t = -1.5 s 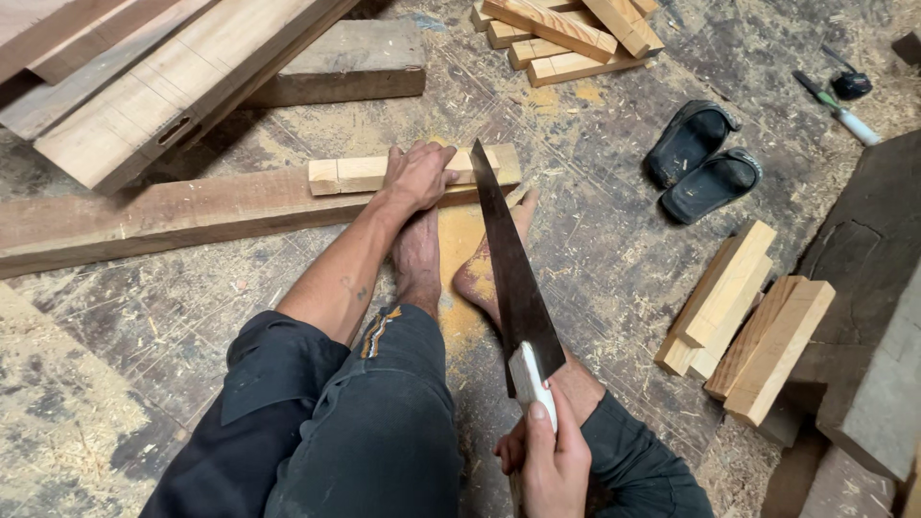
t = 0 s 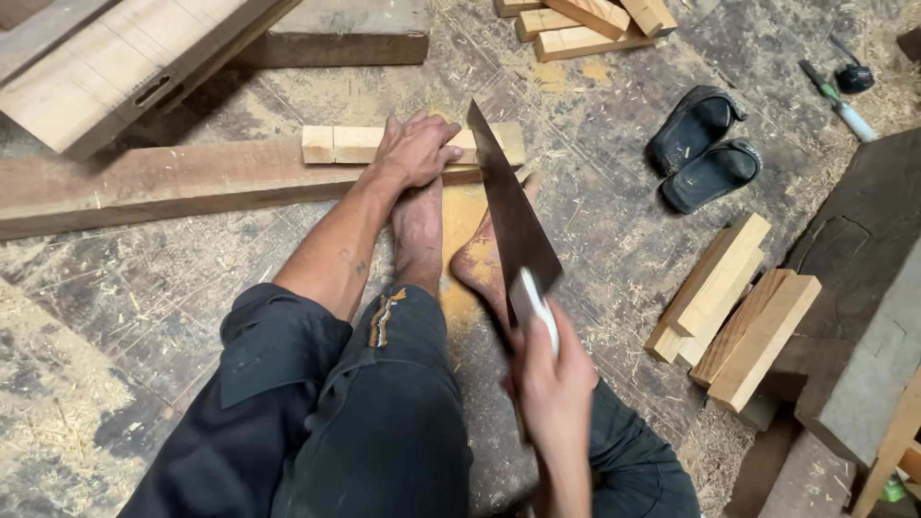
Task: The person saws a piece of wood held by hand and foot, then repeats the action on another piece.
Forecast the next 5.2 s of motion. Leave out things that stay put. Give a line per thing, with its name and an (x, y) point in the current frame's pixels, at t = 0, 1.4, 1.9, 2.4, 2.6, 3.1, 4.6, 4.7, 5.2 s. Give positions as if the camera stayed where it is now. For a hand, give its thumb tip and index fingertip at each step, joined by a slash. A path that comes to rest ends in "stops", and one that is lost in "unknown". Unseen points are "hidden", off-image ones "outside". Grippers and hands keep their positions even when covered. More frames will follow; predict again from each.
hand saw with white handle: (518, 237) (572, 254) (662, 220) (680, 211) (715, 214) (675, 211) (648, 237) (604, 225) (662, 235)
short pale wood block: (407, 145) outside outside (794, 23) outside (776, 46) (730, 76) (724, 79) (738, 58)
left hand: (461, 154)/(458, 130) outside outside/(814, 7) (873, 1)/(884, 86) (883, 32)/(891, 108) (872, 85)/(856, 113) (828, 134)/(816, 90) (821, 138)/(831, 77) (810, 147)/(774, 124)
right hand: (538, 326)/(538, 299) (525, 213)/(492, 205) (586, 410)/(620, 395) (599, 442)/(625, 415) (618, 440)/(640, 414) (603, 440)/(623, 413) (626, 474)/(639, 452) (623, 479)/(621, 455) (611, 461)/(629, 444)

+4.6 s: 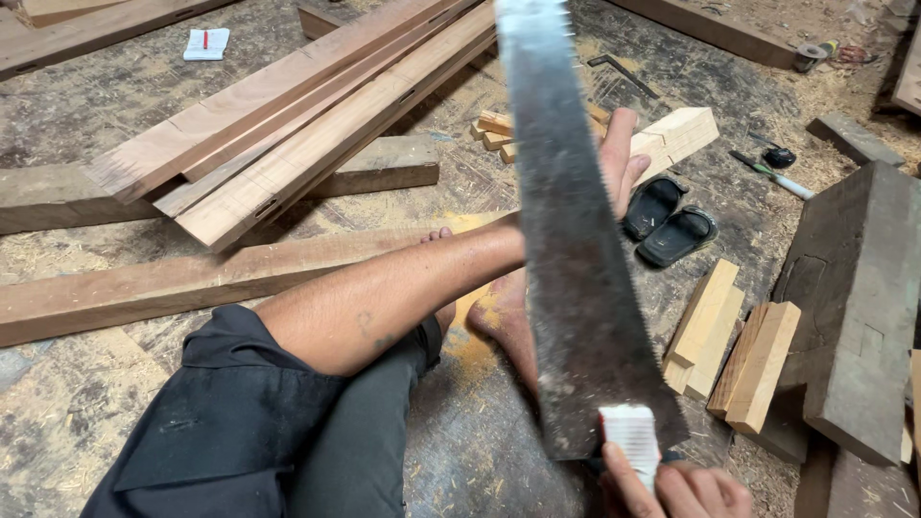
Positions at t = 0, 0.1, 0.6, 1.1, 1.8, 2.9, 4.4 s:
hand saw with white handle: (578, 259) (545, 256) (603, 268) (593, 274) (777, 315) (699, 366) (781, 420)
short pale wood block: (633, 165) (628, 167) (633, 153) (545, 235) (572, 210) (559, 196) (579, 174)
left hand: (640, 158)/(630, 140) (636, 161)/(628, 130) (633, 166)/(622, 165) (615, 146)/(607, 158) (601, 138)/(580, 135) (640, 106)/(626, 139) (694, 370)/(679, 326)
right hand: (619, 480)/(617, 443) (617, 485)/(604, 451) (617, 490)/(625, 462) (616, 483)/(626, 453) (647, 450)/(700, 428) (662, 458)/(703, 440) (735, 504)/(745, 490)

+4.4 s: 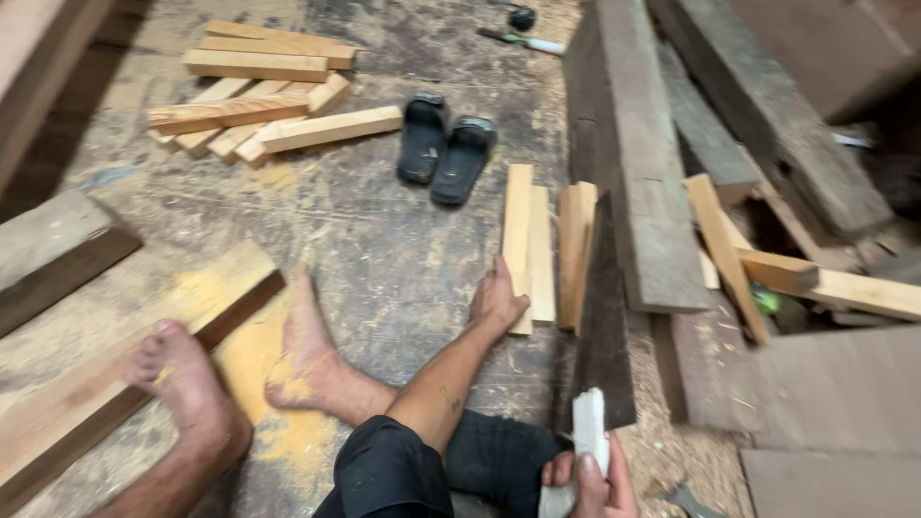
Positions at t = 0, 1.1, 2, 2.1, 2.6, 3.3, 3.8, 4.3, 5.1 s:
hand saw with white handle: (602, 338) (477, 357) (231, 344) (224, 345) (213, 354) (202, 345) (223, 359) (240, 381) (147, 311)
short pale wood block: (517, 248) (94, 351) (32, 349) (31, 347) (48, 348) (28, 352) (30, 352) (29, 358) (21, 365)
left hand: (526, 299)/(498, 259) (138, 353)/(133, 313) (170, 314)/(142, 261) (170, 314)/(139, 262) (174, 309)/(147, 264) (167, 312)/(139, 267) stops
right hand: (590, 454)/(597, 422) (214, 301)/(128, 318) (295, 441)/(301, 398) (291, 440)/(298, 397) (273, 449)/(284, 407) (259, 437)/(270, 401) (280, 454)/(292, 414) (301, 491)/(312, 444) (222, 389)/(232, 364)

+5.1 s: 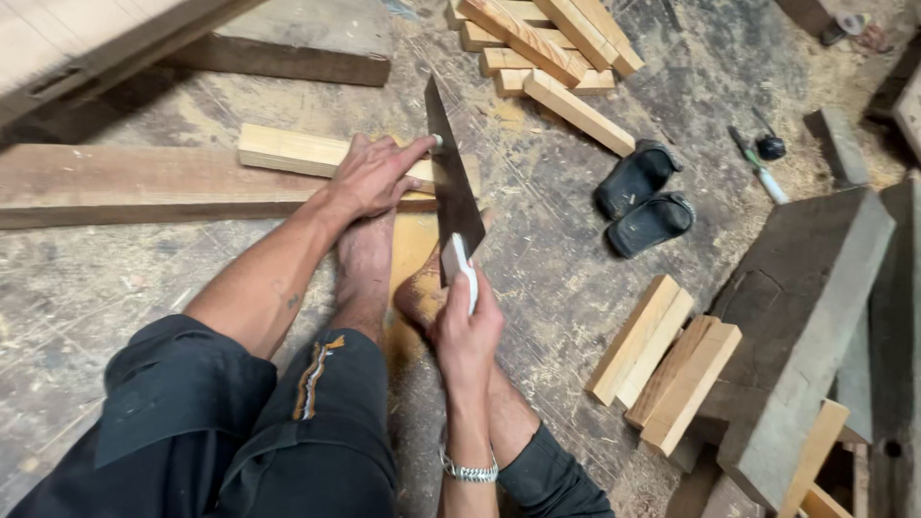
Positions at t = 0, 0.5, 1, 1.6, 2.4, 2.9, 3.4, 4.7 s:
hand saw with white handle: (455, 194) (461, 223) (466, 269) (465, 250) (462, 199) (461, 168) (460, 217) (453, 162)
left hand: (420, 187)/(435, 142) (422, 184)/(439, 135) (421, 188)/(435, 140) (422, 189)/(433, 141) (427, 181)/(421, 145) (428, 182)/(423, 160) stops
right hand: (469, 299)/(469, 279) (469, 320)/(465, 302) (489, 389)/(468, 369) (472, 356)/(464, 339) (470, 311)/(466, 294) (465, 261)/(455, 251) (468, 315)/(466, 298) (467, 246)/(455, 245)

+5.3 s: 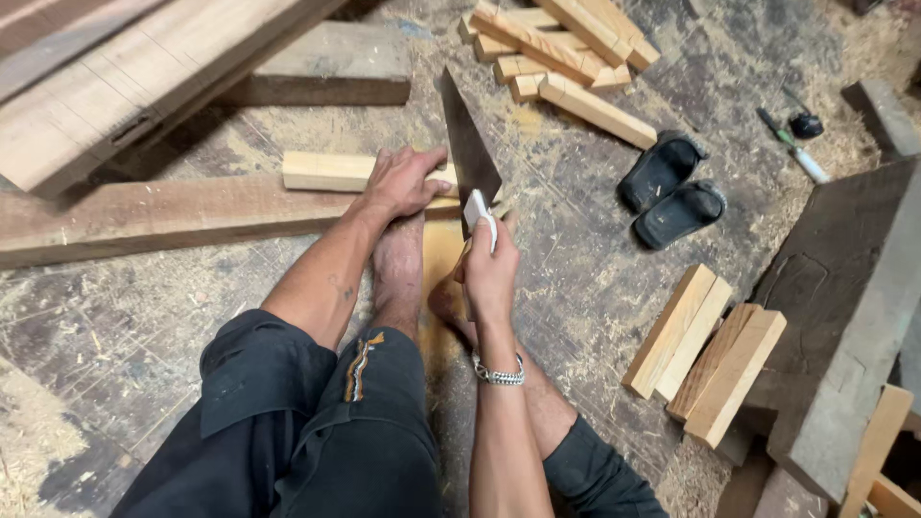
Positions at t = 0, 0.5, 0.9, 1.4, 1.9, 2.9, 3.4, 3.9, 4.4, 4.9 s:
hand saw with white handle: (472, 155) (472, 184) (503, 310) (492, 289) (482, 207) (473, 187) (496, 267) (509, 297) (503, 258) (483, 190)
right hand: (485, 241)/(476, 234) (484, 264)/(474, 263) (527, 425)/(523, 398) (519, 396)/(508, 374) (503, 304)/(488, 295) (488, 266)/(479, 257) (513, 365)/(505, 346) (538, 403)/(528, 375) (535, 352)/(517, 337) (508, 277)/(492, 277)

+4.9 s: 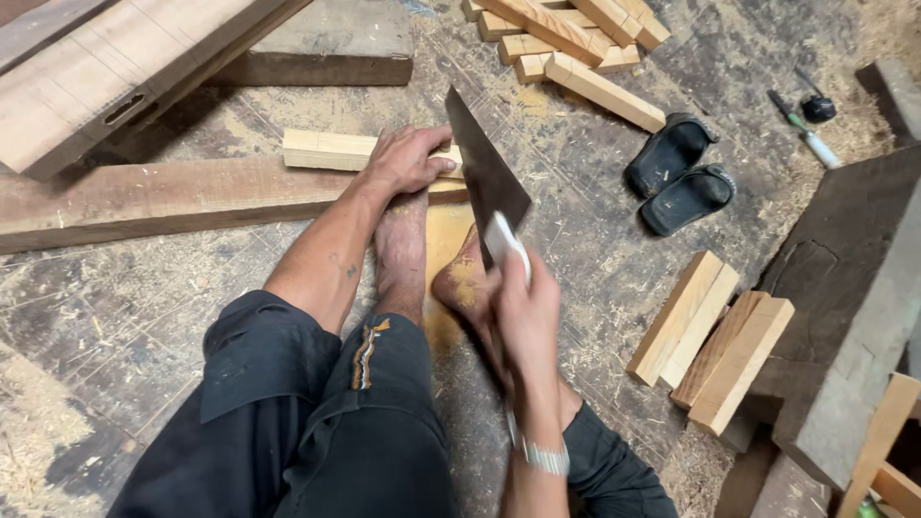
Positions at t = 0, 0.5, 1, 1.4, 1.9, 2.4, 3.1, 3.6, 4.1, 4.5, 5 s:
hand saw with white handle: (489, 180) (609, 359) (619, 354) (584, 347) (579, 348) (525, 285) (500, 223) (492, 213) (494, 226) (506, 263) (511, 262)
left hand: (454, 166)/(453, 144) (431, 180)/(441, 147) (452, 183)/(449, 161) (448, 178)/(445, 167) (464, 188)/(456, 164) (460, 179)/(456, 155) (454, 173)/(445, 136) (451, 174)/(441, 141) (453, 174)/(444, 143) stops
right hand: (513, 268)/(497, 267) (621, 505)/(597, 465) (613, 481)/(587, 448) (599, 478)/(579, 450) (597, 476)/(581, 446) (561, 431)/(555, 403) (530, 332)/(528, 306) (512, 315)/(512, 293) (514, 329)/(511, 307) (531, 375)/(522, 351) (541, 366)/(528, 342)

